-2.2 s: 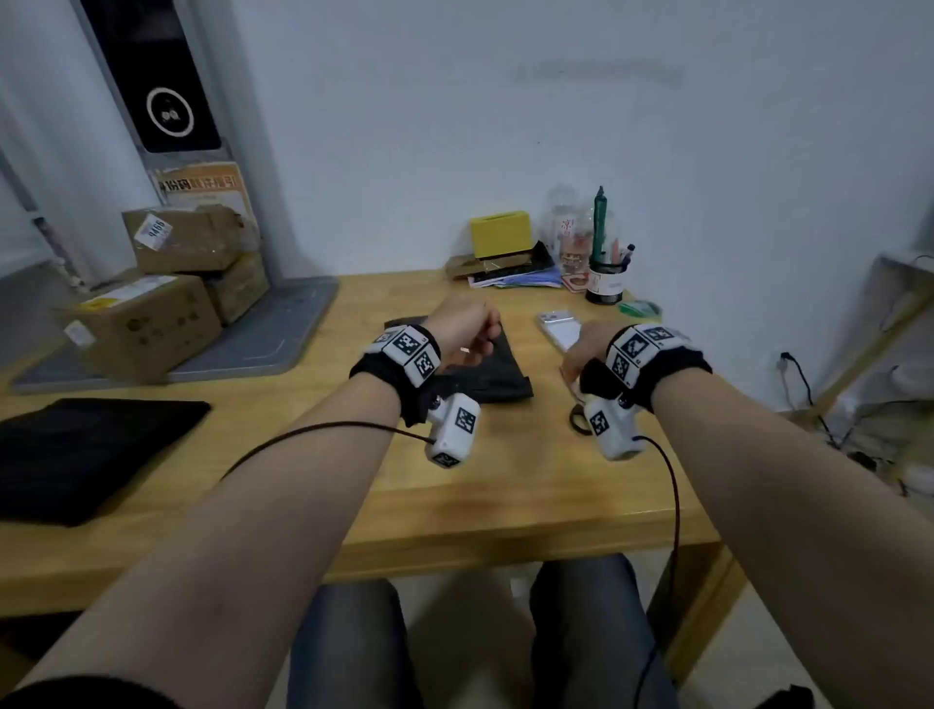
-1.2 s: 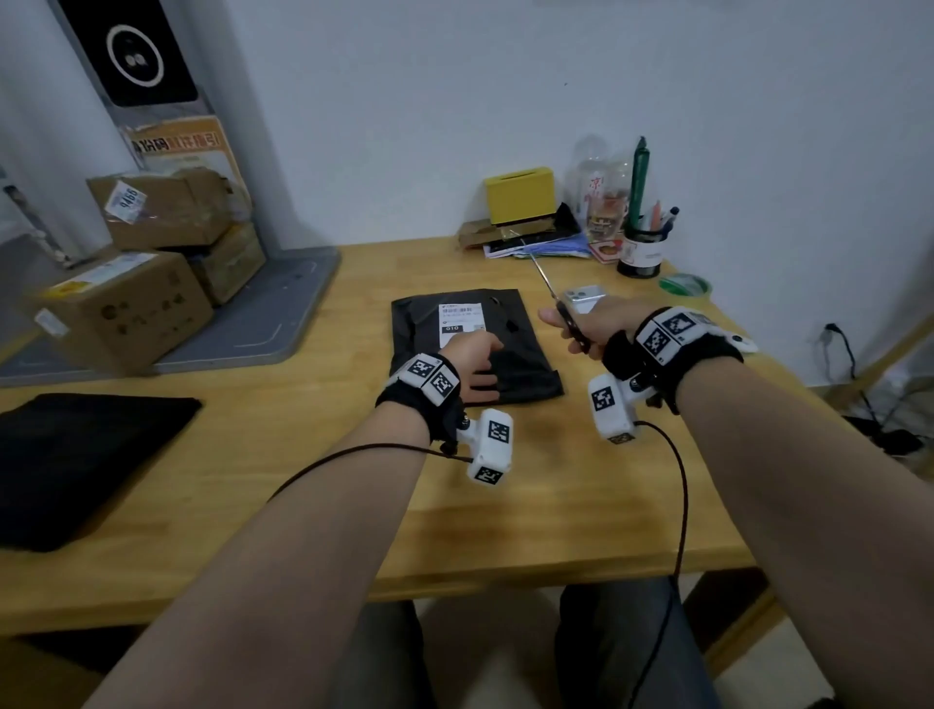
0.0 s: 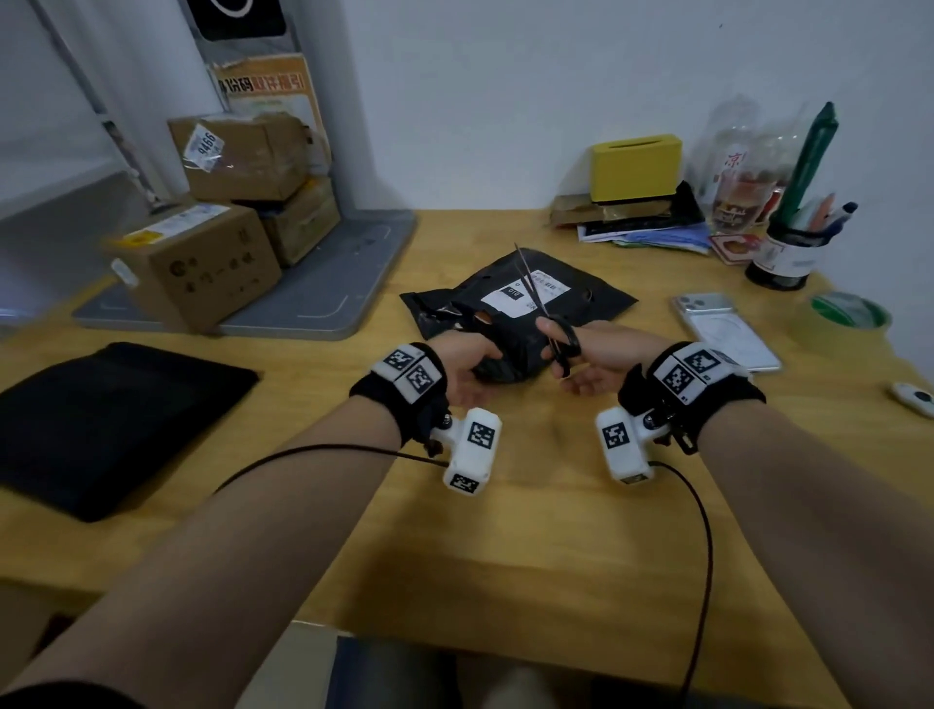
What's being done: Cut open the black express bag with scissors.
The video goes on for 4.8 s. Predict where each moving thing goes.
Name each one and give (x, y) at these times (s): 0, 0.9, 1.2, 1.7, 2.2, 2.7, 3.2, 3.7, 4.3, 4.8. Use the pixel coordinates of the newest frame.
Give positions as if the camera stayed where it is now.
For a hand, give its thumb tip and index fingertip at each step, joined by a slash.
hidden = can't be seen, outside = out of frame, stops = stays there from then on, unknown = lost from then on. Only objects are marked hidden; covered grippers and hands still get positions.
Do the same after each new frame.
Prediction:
black-handled scissors: (546, 316) (563, 404) (531, 383) (536, 394) (540, 400) (534, 396) (532, 391) (538, 388) (528, 384) (543, 391)
black express bag with white label: (521, 307) (521, 339) (516, 329) (515, 336) (513, 339) (513, 343) (508, 347) (507, 346) (512, 344) (521, 346)
left hand: (498, 358)/(494, 359) (505, 373)/(496, 379) (501, 376)/(492, 374) (498, 382)/(497, 376) (494, 386)/(496, 378) (500, 391)/(500, 382) (501, 398)/(500, 385) (496, 405)/(499, 389) (500, 407)/(503, 392) (503, 412)/(506, 399)
right hand: (531, 318)/(542, 356) (561, 404)/(586, 459) (521, 380)/(546, 432) (529, 391)/(557, 430) (530, 398)/(560, 438) (521, 394)/(554, 435) (518, 394)/(554, 435) (530, 397)/(566, 433) (519, 390)/(559, 431) (533, 392)/(569, 435)

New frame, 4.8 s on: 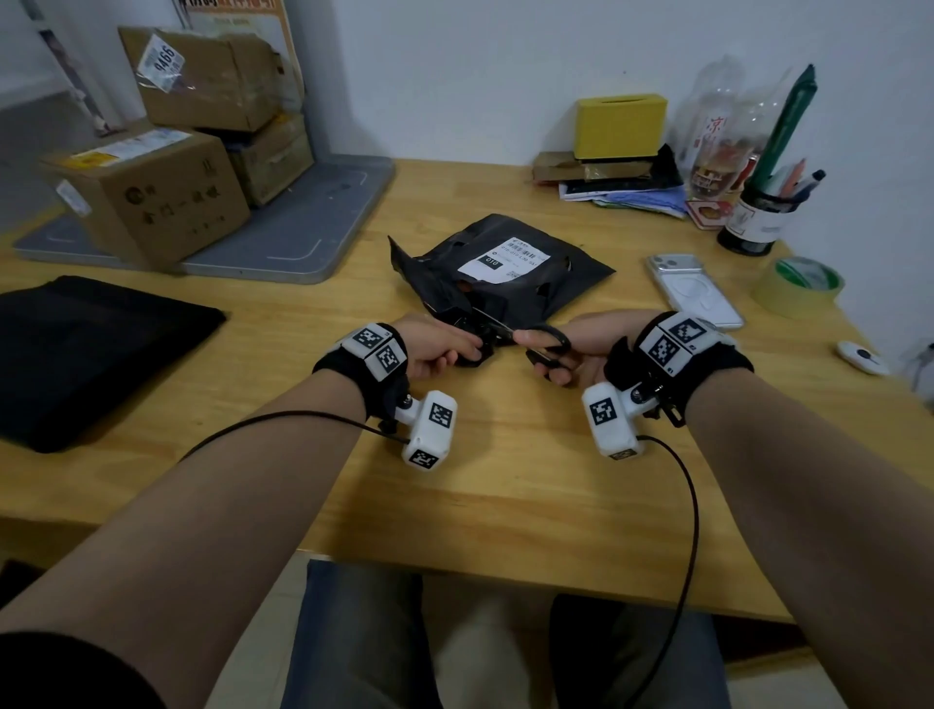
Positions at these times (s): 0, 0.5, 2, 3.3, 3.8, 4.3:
black-handled scissors: (518, 336) (492, 327) (498, 344) (469, 332) (466, 328) (472, 323)
black express bag with white label: (501, 273) (491, 272) (498, 282) (486, 282) stops
left hand: (478, 358)/(482, 345) (473, 337)/(471, 337) (460, 354)/(459, 339) (464, 362)/(462, 348) (465, 365)/(464, 353) (438, 319)/(424, 331)
right hand: (508, 335)/(541, 377) (491, 327)/(512, 361) (495, 336)/(517, 370) (466, 327)/(482, 357) (460, 325)/(478, 354) (464, 321)/(487, 356)

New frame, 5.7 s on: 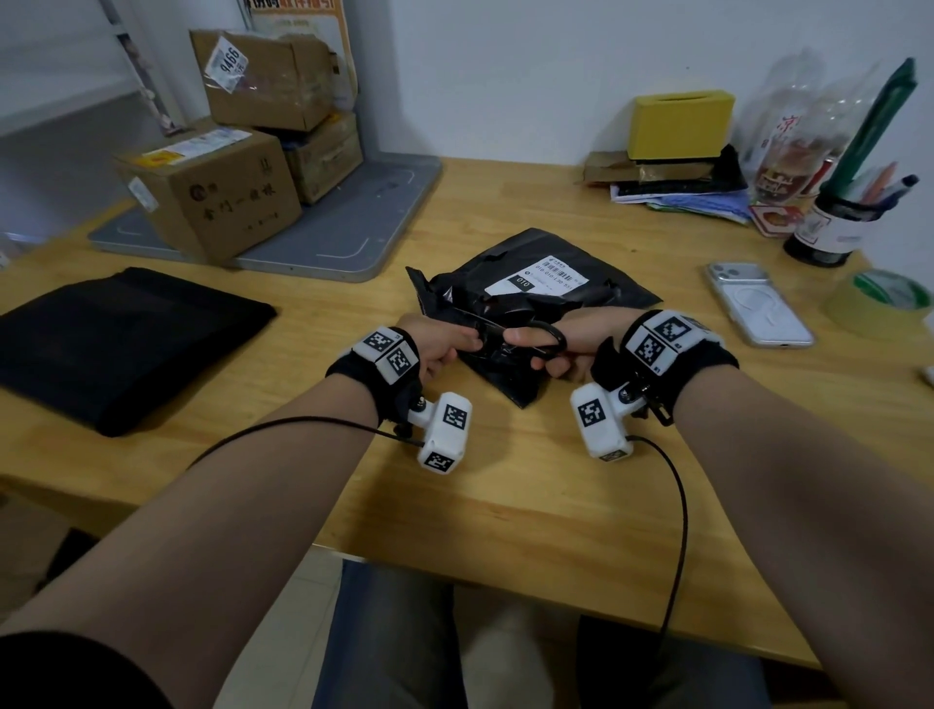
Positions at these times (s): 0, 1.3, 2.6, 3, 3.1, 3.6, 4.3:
black-handled scissors: (506, 332) (501, 337) (505, 337) (527, 316) (511, 313) (502, 336) (472, 329)
black express bag with white label: (533, 289) (526, 293) (522, 296) (524, 292) (520, 291) (516, 292) (512, 290)
black plastic strip: hidden hidden (439, 358) (446, 357) (445, 362) (457, 365) (466, 360)
left hand: (480, 347)/(478, 337) (482, 358)/(478, 346) (436, 355)/(439, 344) (439, 343)/(439, 334) (440, 327)/(438, 320) (438, 339)/(434, 327) (438, 337)/(433, 333)
right hand: (500, 334)/(532, 368) (491, 331)/(520, 366) (495, 343)/(538, 388) (513, 320)/(550, 377) (500, 311)/(531, 364) (494, 329)/(525, 376) (455, 328)/(480, 367)

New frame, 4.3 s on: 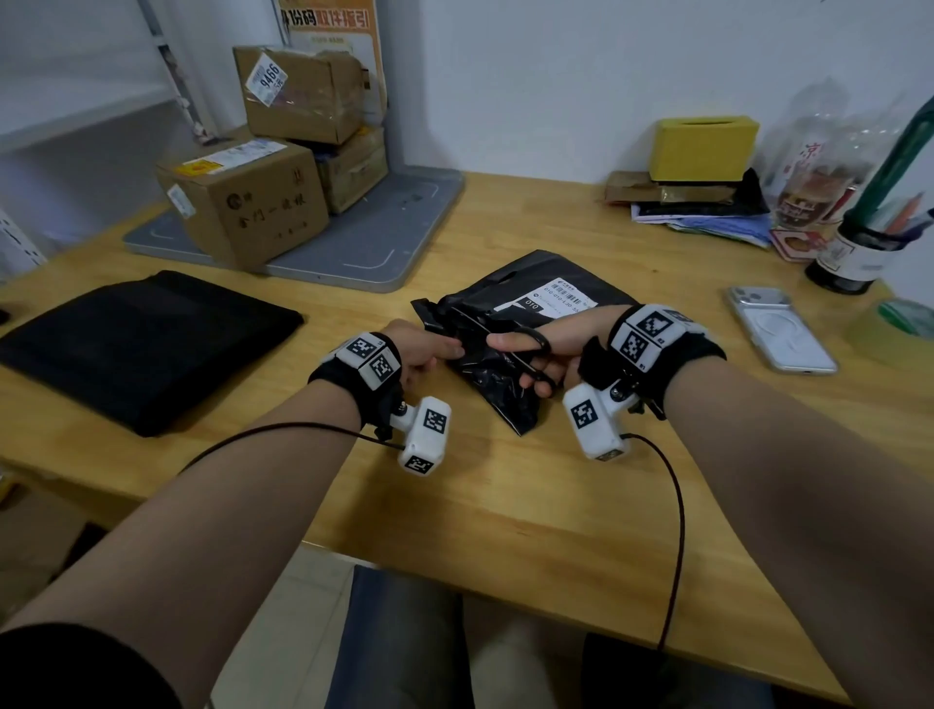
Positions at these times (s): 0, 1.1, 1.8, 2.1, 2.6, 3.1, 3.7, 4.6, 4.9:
black-handled scissors: (499, 345) (493, 344) (505, 349) (577, 354) (567, 347) (567, 333) (560, 338) (612, 391) (585, 390)
black express bag with white label: (537, 307) (525, 308) (534, 306) (605, 301) (597, 301) (589, 295) (586, 296) (591, 332) (587, 334)
black plastic strip: (489, 374) (483, 373) (509, 377) (575, 384) (573, 377) (575, 373) (576, 373) (507, 413) (504, 416)
left hand: (462, 351)/(457, 346) (456, 347)/(455, 341) (477, 350)/(481, 343) (547, 347)/(550, 341) (541, 354)/(541, 342) (543, 353)/(545, 339) (541, 354)/(543, 337) (485, 390)/(487, 375) (494, 354)/(495, 350)
right hand: (483, 344)/(506, 383) (497, 342)/(529, 361) (499, 349)/(554, 368) (568, 357)/(618, 386) (560, 361)/(611, 385) (562, 350)/(613, 372) (552, 348)/(612, 368) (602, 418)/(636, 429) (571, 393)/(619, 444)

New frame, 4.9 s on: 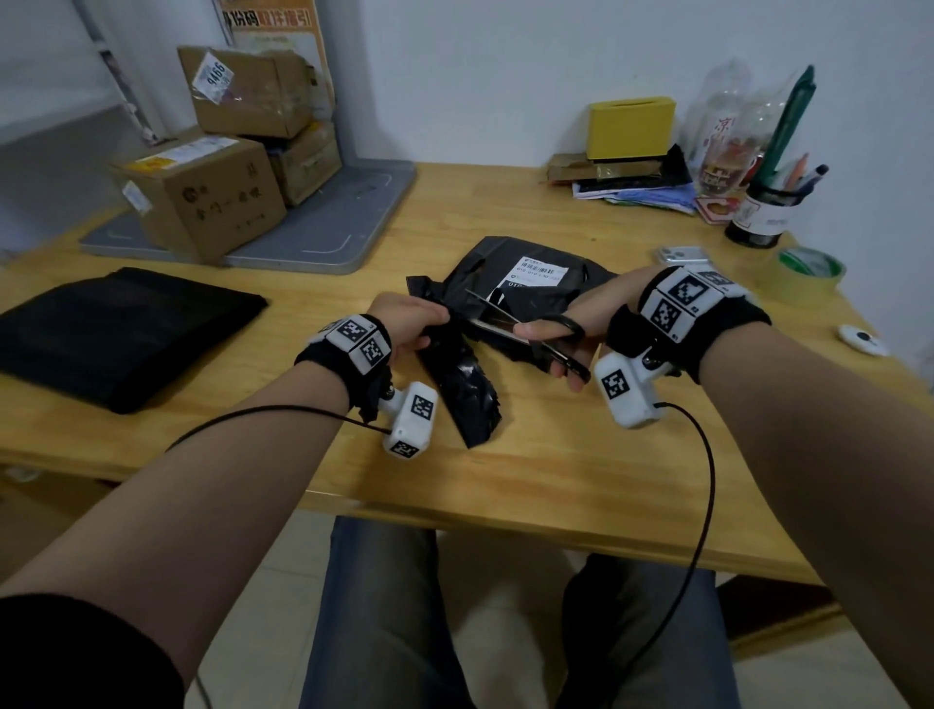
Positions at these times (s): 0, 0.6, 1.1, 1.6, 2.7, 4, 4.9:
black-handled scissors: (524, 336) (491, 330) (481, 322) (474, 320) (500, 302) (492, 301) (491, 300)
black express bag with white label: (525, 291) (511, 284) (499, 279) (492, 278) (534, 265) (524, 264) (524, 261)
black plastic strip: (458, 371) (484, 359) (486, 346) (484, 347) (505, 319) (467, 326) (500, 316)
left hand: (445, 315)/(446, 313) (442, 334)/(437, 332) (446, 335)/(444, 334) (455, 337)/(452, 329) (471, 316)/(471, 303) (457, 287)/(428, 301) (462, 305)/(446, 311)
right hand: (510, 337)/(558, 383) (473, 330)/(524, 376) (471, 329)/(515, 353) (459, 323)/(504, 352) (486, 298)/(524, 327) (480, 297)/(517, 330) (481, 301)/(534, 325)

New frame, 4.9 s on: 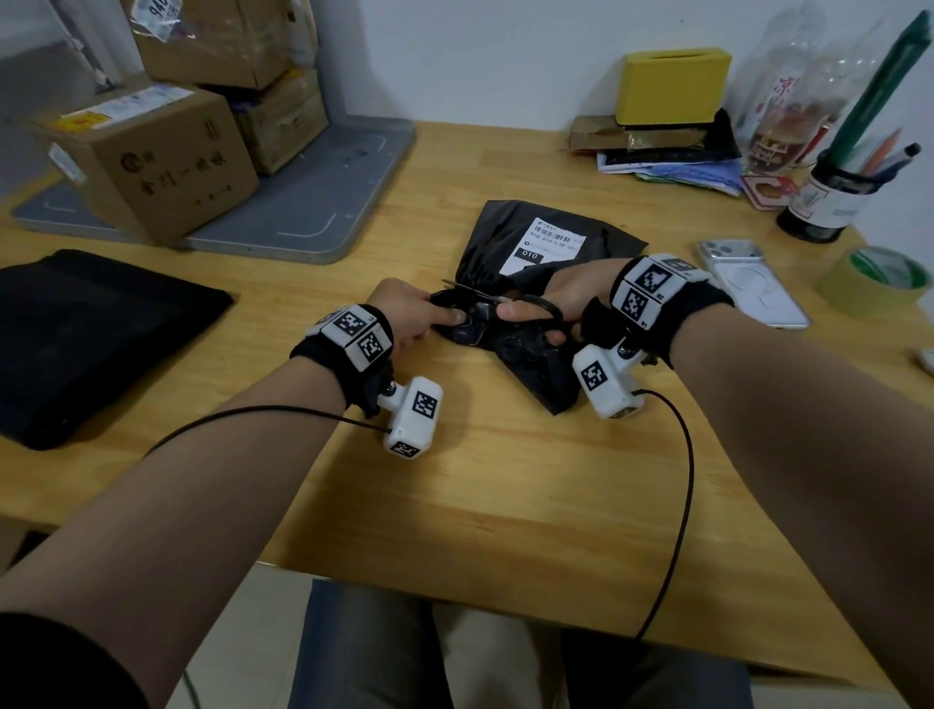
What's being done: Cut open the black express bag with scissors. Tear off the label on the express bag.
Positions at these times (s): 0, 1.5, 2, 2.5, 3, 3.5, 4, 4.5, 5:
black-handled scissors: (501, 301) (611, 244) (626, 319) (622, 322) (622, 322) (622, 322) hidden hidden hidden
black express bag with white label: (544, 260) (535, 266) (562, 274) (615, 272) (615, 272) (540, 253) (526, 274) (522, 288) (518, 282)
black plastic strip: (518, 349) (530, 343) (526, 294) (720, 258) (753, 355) (750, 307) stops
left hand: (467, 311)/(447, 315) (469, 297)/(455, 306) (472, 225)/(461, 214) (661, 133)/(646, 150) (616, 207)/(618, 208) (477, 244)/(462, 243) (454, 292)/(434, 294) (463, 242)/(440, 248) (490, 243)/(448, 242)
right hand: (491, 311)/(556, 343) (603, 276)/(612, 302) (630, 309)/(655, 336) (735, 207)/(750, 238) (730, 290)/(745, 297) (562, 263)/(560, 244) (540, 289)/(539, 296) (540, 270)/(542, 277) (524, 291)/(530, 276)

